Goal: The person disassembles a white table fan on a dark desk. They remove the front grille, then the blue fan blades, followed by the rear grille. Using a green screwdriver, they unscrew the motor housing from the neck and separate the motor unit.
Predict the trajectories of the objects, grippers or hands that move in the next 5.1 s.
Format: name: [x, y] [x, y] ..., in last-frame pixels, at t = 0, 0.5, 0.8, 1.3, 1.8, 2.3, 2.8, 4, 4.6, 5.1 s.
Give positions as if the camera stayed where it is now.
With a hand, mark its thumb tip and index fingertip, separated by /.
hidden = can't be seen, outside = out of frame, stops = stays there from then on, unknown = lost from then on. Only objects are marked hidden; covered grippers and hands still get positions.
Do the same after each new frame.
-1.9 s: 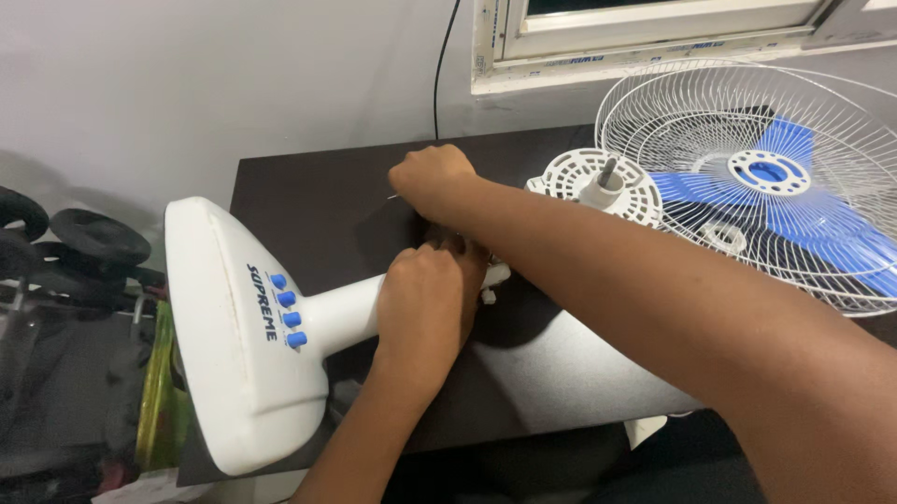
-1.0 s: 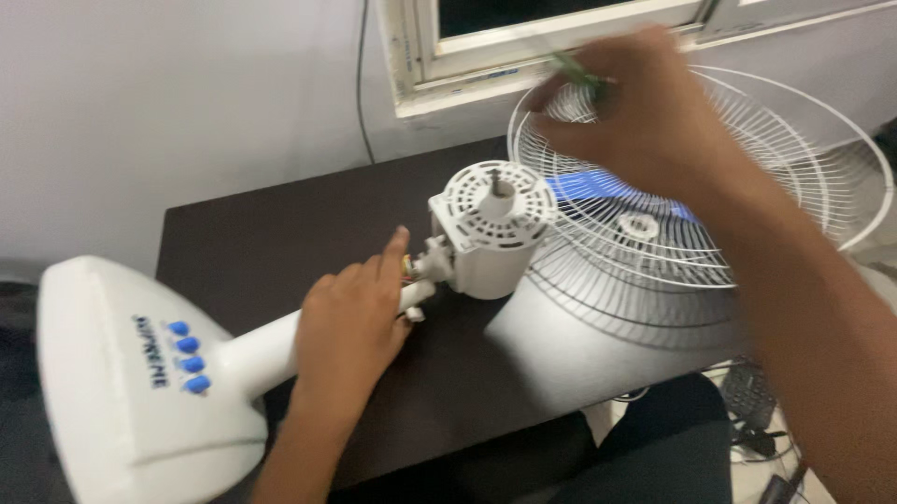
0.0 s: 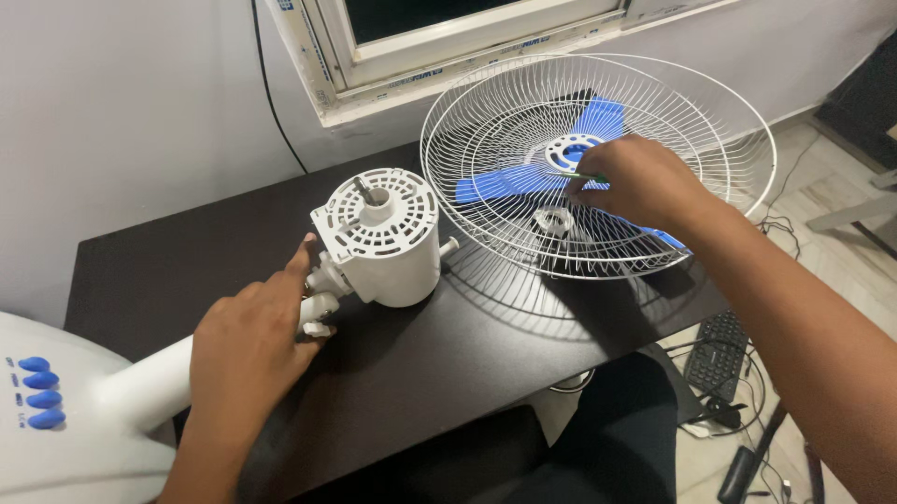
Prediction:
white table fan body: [178, 374] [177, 374] [178, 371] [172, 346] [166, 341] [165, 323] stops
green screwdriver: [589, 176] [587, 179] [589, 172] [543, 192] [426, 322] [361, 318] [352, 317] [355, 320] [345, 309] [357, 319]
left hand: [325, 329]/[306, 244] [327, 327]/[307, 243] [321, 324]/[307, 239] [299, 308]/[298, 238] [305, 315]/[296, 234] [314, 301]/[281, 265] [312, 298]/[284, 263] [314, 300]/[281, 278] [313, 306]/[283, 278] [313, 308]/[283, 280]
right hand: [571, 202]/[577, 189] [573, 203]/[574, 191] [568, 196]/[574, 181] [509, 207]/[529, 177] [416, 333]/[413, 315] [348, 319]/[346, 304] [338, 315]/[335, 300] [336, 318]/[326, 310] [346, 315]/[345, 307] [354, 327]/[352, 317]

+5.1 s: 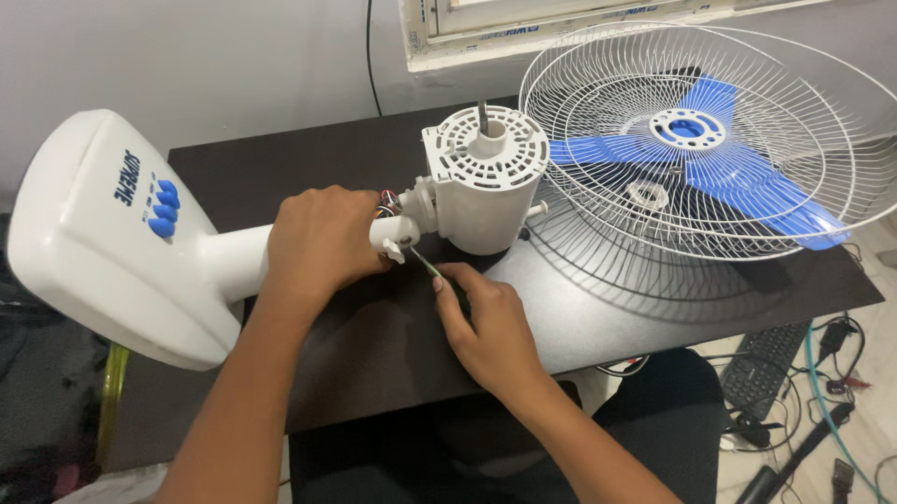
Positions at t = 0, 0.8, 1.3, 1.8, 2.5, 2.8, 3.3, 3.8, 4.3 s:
green screwdriver: [439, 276] [419, 242] [422, 244] [418, 242] [421, 245] [432, 253] [425, 238] [435, 259] [442, 270]
left hand: [390, 260]/[365, 228] [385, 249]/[359, 214] [383, 250]/[359, 219] [383, 249]/[359, 222] [385, 252]/[358, 219] [385, 251]/[362, 216] [392, 260]/[371, 196] [386, 262]/[384, 200] [381, 257]/[383, 210]
right hand: [437, 283]/[432, 273] [444, 282]/[431, 237] [422, 252]/[434, 260] [435, 263]/[428, 242] [439, 264]/[431, 239] [423, 261]/[440, 272] [432, 250]/[431, 232] [429, 264]/[431, 251] [434, 273]/[439, 260]

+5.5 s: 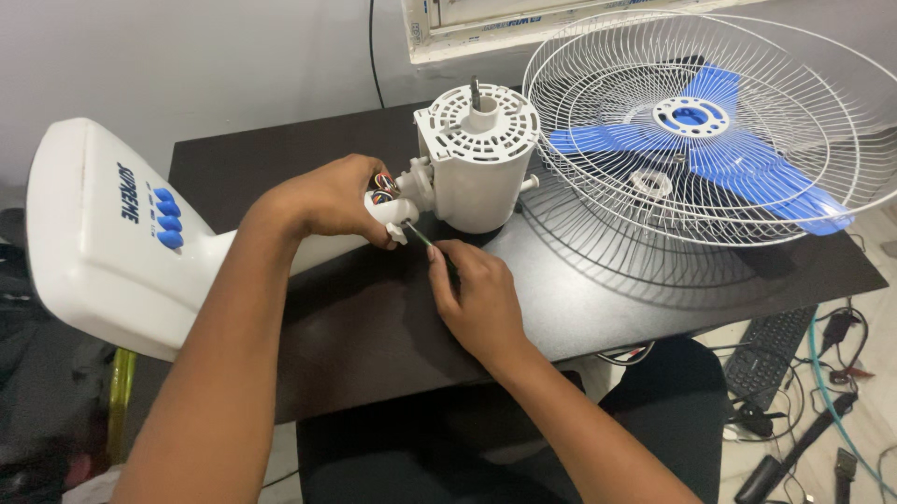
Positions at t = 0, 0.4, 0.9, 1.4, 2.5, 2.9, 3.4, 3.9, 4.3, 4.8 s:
right hand: [432, 253]/[434, 249] [430, 254]/[431, 257] [433, 251]/[430, 256] [435, 251]/[428, 257] [429, 253]/[432, 242] [426, 252]/[410, 255] [440, 261]/[435, 232] [425, 246]/[411, 240] [425, 251]/[423, 226] [435, 260]/[436, 235]

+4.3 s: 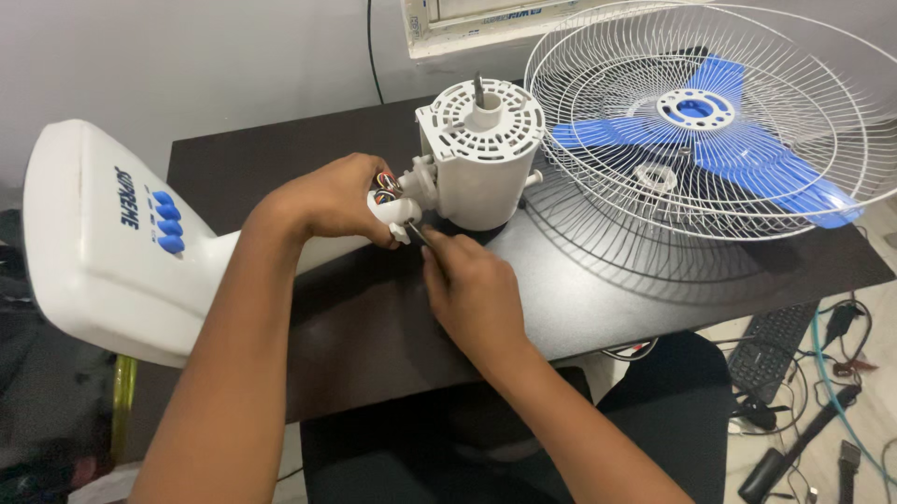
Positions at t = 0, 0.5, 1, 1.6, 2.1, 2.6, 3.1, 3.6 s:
right hand: [424, 250]/[422, 224] [435, 258]/[435, 234] [428, 253]/[427, 244] [431, 246]/[404, 271] [427, 257]/[433, 240] [421, 247]/[411, 248] [431, 255]/[410, 265] [422, 257]/[423, 245]

